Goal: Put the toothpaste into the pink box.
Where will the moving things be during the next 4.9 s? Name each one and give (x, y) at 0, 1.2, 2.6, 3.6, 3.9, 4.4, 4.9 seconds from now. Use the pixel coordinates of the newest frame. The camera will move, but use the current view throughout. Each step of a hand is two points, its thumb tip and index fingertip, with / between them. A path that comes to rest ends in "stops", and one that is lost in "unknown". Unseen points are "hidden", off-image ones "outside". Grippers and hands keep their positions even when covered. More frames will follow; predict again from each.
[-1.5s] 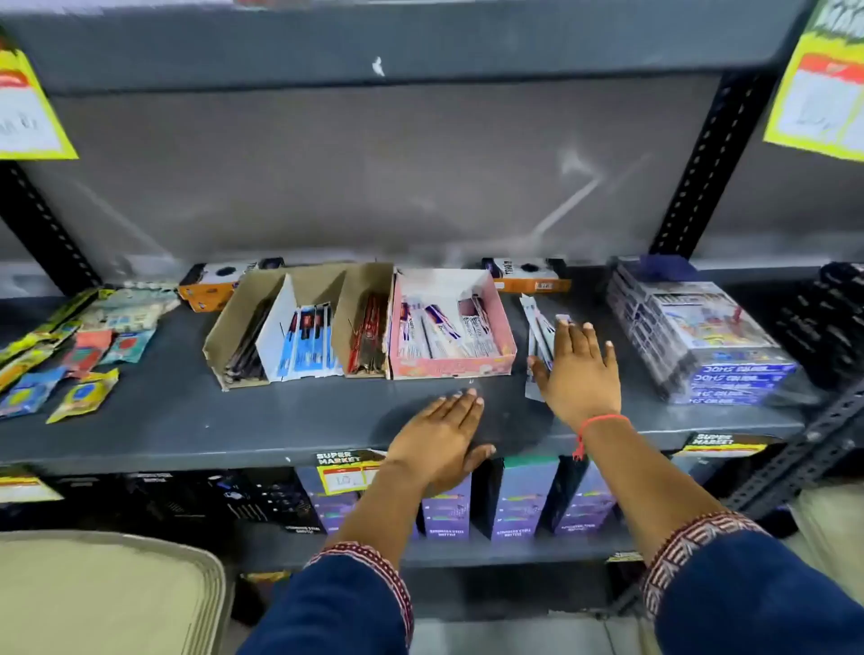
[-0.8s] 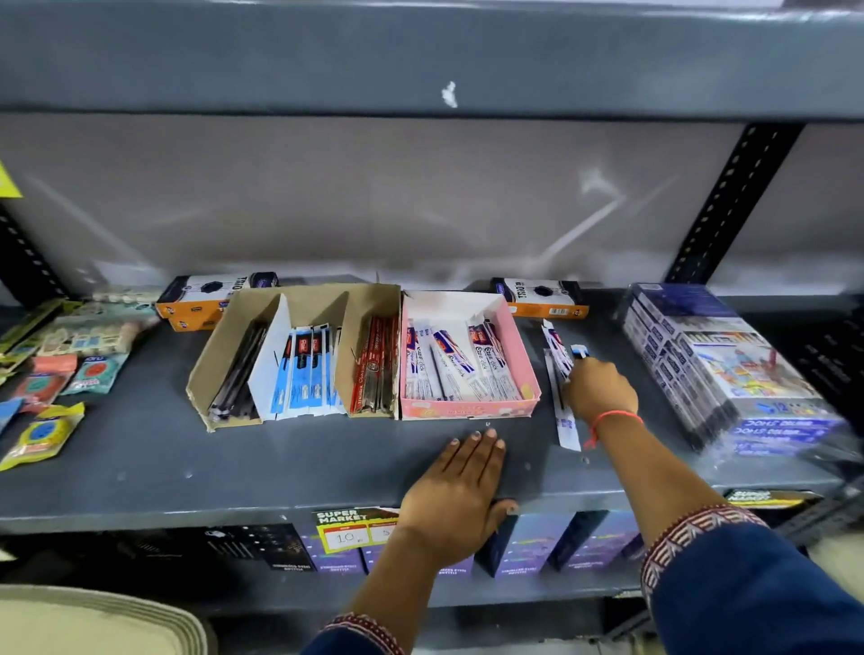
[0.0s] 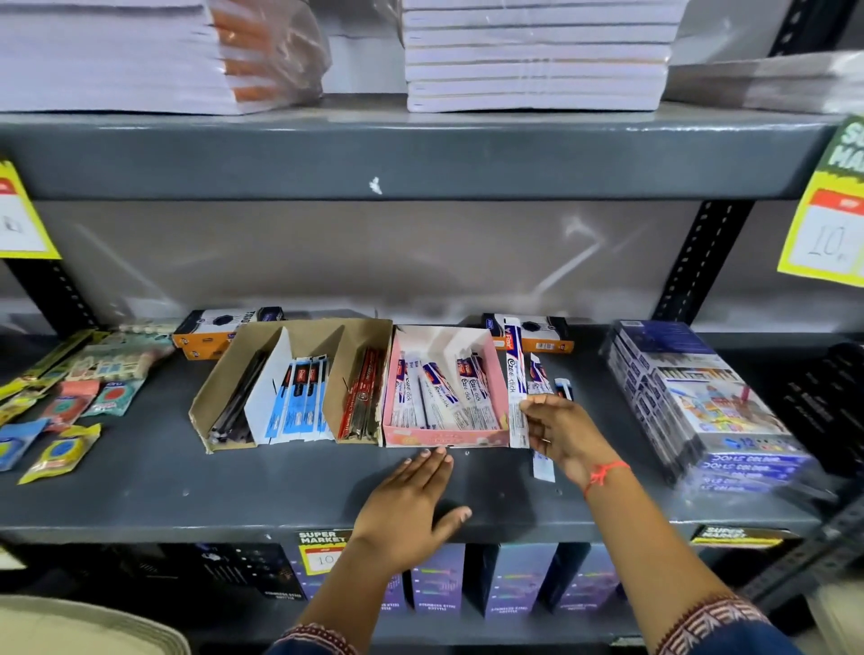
white and purple slim packet: (516, 381) (452, 389) (452, 389) hidden hidden hidden hidden
white and purple slim packet: (539, 380) (542, 383) (552, 365) (478, 362) (473, 373) hidden hidden
left hand: (468, 501)/(454, 442) (470, 509)/(454, 441) (470, 502)/(453, 439) (469, 504)/(451, 442) (466, 495)/(449, 471) (461, 490)/(445, 493) (463, 491)/(445, 478)
right hand: (520, 412)/(522, 408) (560, 404)/(558, 398) (553, 379)/(552, 379) (477, 389)/(479, 372) (483, 395)/(472, 395) (423, 402)/(423, 395) (441, 392)/(436, 379)

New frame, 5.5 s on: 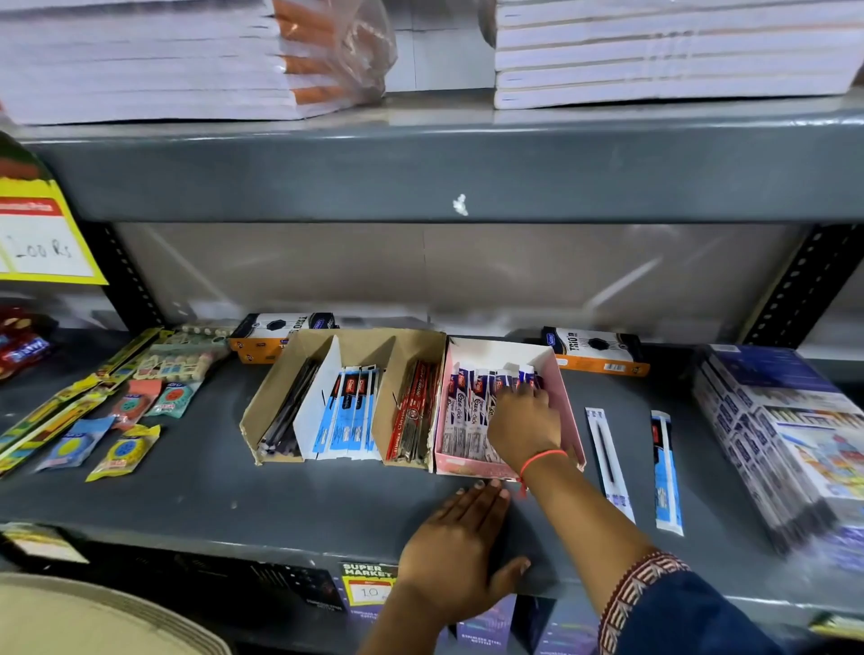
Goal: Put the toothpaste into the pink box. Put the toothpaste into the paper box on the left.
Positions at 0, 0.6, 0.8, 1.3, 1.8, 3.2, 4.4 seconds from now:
blue slim packet with white back: (609, 463) (609, 463) (609, 463) (609, 451) (626, 470) (326, 428) (292, 417)
left hand: (519, 536)/(500, 516) (521, 539)/(500, 515) (522, 541)/(497, 516) (530, 556)/(511, 475) (526, 546)/(511, 474) (305, 546)/(305, 466) (306, 523)/(306, 502)
right hand: (509, 417)/(510, 394) (505, 421)/(525, 398) (511, 417)/(524, 388) (606, 470)/(617, 463) (648, 466)/(633, 463) (372, 423)/(347, 407) (355, 391)/(347, 379)

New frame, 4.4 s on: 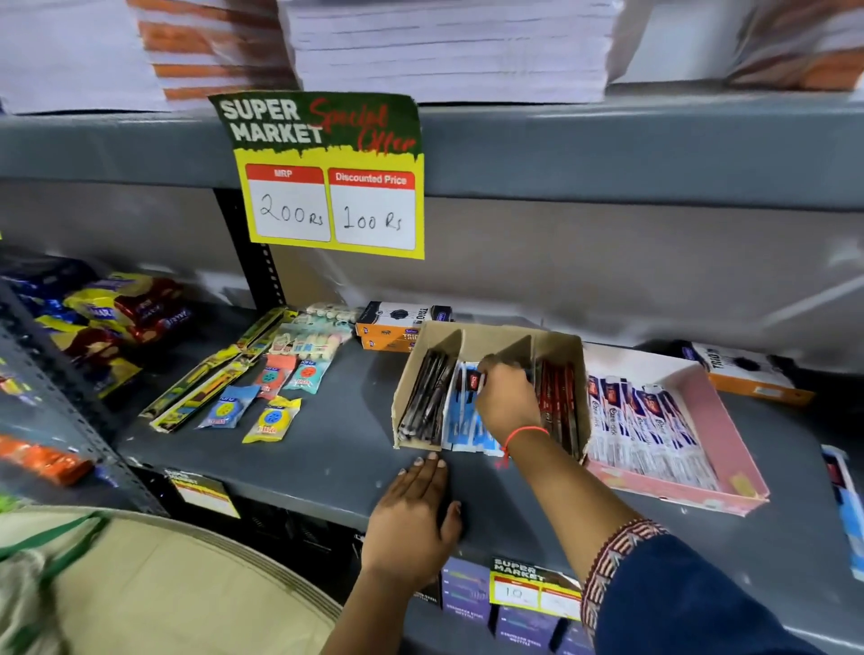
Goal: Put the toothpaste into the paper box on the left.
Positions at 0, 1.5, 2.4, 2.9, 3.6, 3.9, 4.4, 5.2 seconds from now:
blue slim packet with white back: (849, 508) (860, 520) (852, 501) (741, 470) (539, 398) (488, 383) (489, 412) hidden
left hand: (451, 513)/(440, 492) (710, 580)/(616, 486) (680, 559)/(614, 486) (686, 583)/(614, 492) (483, 497)/(442, 447) (478, 496)/(439, 464) (467, 504)/(445, 488) (465, 508)/(441, 491)
right hand: (500, 387)/(485, 374) (846, 519)/(850, 514) (833, 514)/(846, 522) (683, 477)/(702, 479) (539, 414)/(524, 390) (500, 385)/(496, 380) (495, 395)/(498, 398) (492, 430)/(479, 388)

